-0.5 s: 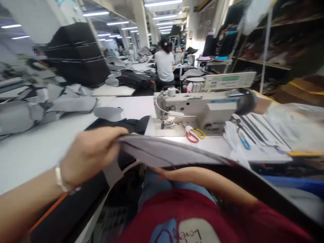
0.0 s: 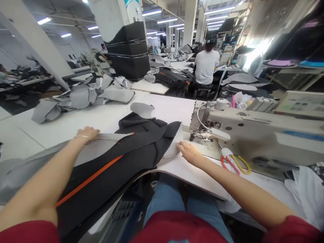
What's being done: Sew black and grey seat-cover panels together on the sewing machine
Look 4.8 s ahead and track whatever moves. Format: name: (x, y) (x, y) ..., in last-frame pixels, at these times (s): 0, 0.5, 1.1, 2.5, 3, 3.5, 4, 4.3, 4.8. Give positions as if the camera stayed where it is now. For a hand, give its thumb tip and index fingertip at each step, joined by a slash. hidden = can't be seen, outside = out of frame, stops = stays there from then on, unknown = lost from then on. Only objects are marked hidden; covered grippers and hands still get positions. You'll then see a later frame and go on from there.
large black panel with orange stripe and grey flaps: (119, 161) (126, 160) (131, 153) (142, 145) (143, 146) (144, 146) (149, 146) (148, 147) (149, 145)
long grey panel with black backing: (76, 150) (154, 131) stops
left hand: (106, 135)/(103, 131) (153, 137)/(149, 131) (164, 124)/(162, 124) (187, 146)/(190, 146) (189, 145)/(192, 146) (191, 143)/(192, 145) (180, 148)/(180, 145) (184, 162)/(188, 162) (187, 152)/(188, 155)
right hand: (182, 153)/(177, 147) (183, 144)/(182, 146) (175, 156)/(170, 144) (184, 153)/(183, 153) (185, 152)/(185, 154) (186, 149)/(185, 149) (185, 159)/(184, 161) (183, 168)/(181, 166) (184, 158)/(184, 159)

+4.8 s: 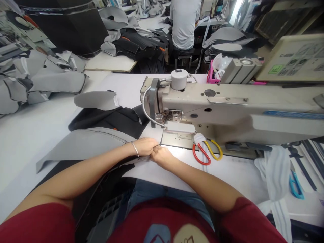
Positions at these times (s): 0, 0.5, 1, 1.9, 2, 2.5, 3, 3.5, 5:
large black panel with orange stripe and grey flaps: (104, 150) (102, 146) (99, 150) (105, 157) (105, 158) (110, 154) (110, 157) (105, 164) (109, 162)
long grey panel with black backing: (86, 145) (86, 145) (86, 145) (86, 145) (86, 145) (86, 145) (86, 145) (85, 149) (101, 155)
left hand: (152, 149)/(156, 150) (160, 136)/(161, 136) (152, 135)/(149, 131) (160, 145)/(157, 147) (160, 142)/(158, 144) (161, 134)/(161, 135) (161, 133)/(161, 133) (148, 127)/(148, 128) (158, 140)/(160, 138)
right hand: (152, 155)/(153, 154) (156, 143)/(158, 142) (145, 153)/(145, 156) (154, 157)/(151, 155) (155, 154)/(152, 152) (157, 144)/(155, 145) (157, 143)/(155, 140) (140, 159)/(145, 145) (132, 194)/(123, 193)

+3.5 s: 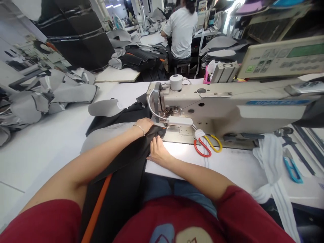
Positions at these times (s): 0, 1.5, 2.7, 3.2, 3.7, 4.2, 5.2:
large black panel with orange stripe and grey flaps: (116, 159) (120, 157) (128, 161) (133, 170) (132, 168) (134, 165) (136, 163)
long grey panel with black backing: (109, 135) (119, 141) (123, 136) (121, 156) (128, 151) (132, 146) (138, 144)
left hand: (152, 126)/(153, 127) (162, 137)/(164, 136) (161, 133)/(164, 131) (163, 134)/(164, 135) (164, 134)/(164, 136) (165, 130)/(165, 129) (162, 136)/(165, 136)
right hand: (146, 155)/(150, 143) (141, 186)/(133, 185) (147, 176)/(139, 178) (159, 182)/(156, 185) (162, 180)/(160, 183) (164, 171)/(156, 174) (160, 172)/(159, 175)

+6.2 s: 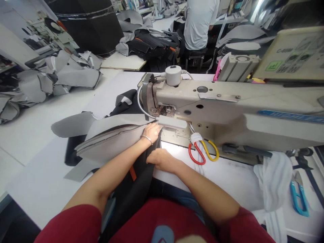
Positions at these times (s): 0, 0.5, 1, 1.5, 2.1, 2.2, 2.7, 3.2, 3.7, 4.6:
large black panel with orange stripe and grey flaps: (123, 155) (115, 158) (120, 156) (120, 149) (125, 139) (125, 136) (118, 139) (124, 146) (121, 146) (121, 137)
long grey panel with black backing: (114, 138) (114, 138) (117, 135) (120, 135) (122, 133) (123, 131) (124, 131) (126, 132) (124, 133) (127, 129)
left hand: (158, 129)/(160, 131) (157, 129)/(159, 129) (157, 134)/(157, 136) (160, 131)/(160, 133) (158, 133)/(156, 136) (159, 132)/(157, 136) (156, 138)/(158, 134) (157, 141)/(160, 139) (154, 142)/(161, 141) (149, 135)/(154, 138)
right hand: (153, 162)/(148, 164) (153, 158)/(150, 160) (156, 155)/(151, 158) (156, 151)/(153, 153) (158, 148)/(152, 149) (159, 147)/(152, 147) (160, 146)/(161, 143) (158, 151)/(163, 139) (161, 152)/(159, 148) (158, 152)/(159, 154)

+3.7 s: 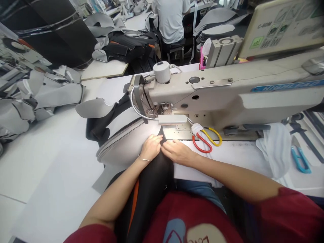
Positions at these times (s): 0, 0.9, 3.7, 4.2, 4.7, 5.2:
large black panel with orange stripe and grey flaps: (129, 157) (127, 147) (124, 156) stops
long grey panel with black backing: (126, 142) (128, 137) (140, 142) stops
narrow grey strip with black edge: hidden hidden outside outside outside (153, 175)
left hand: (158, 143)/(164, 140) (151, 138)/(156, 139) unknown
right hand: (167, 151)/(164, 147) (164, 151)/(165, 153) outside outside outside (187, 207)/(179, 204)

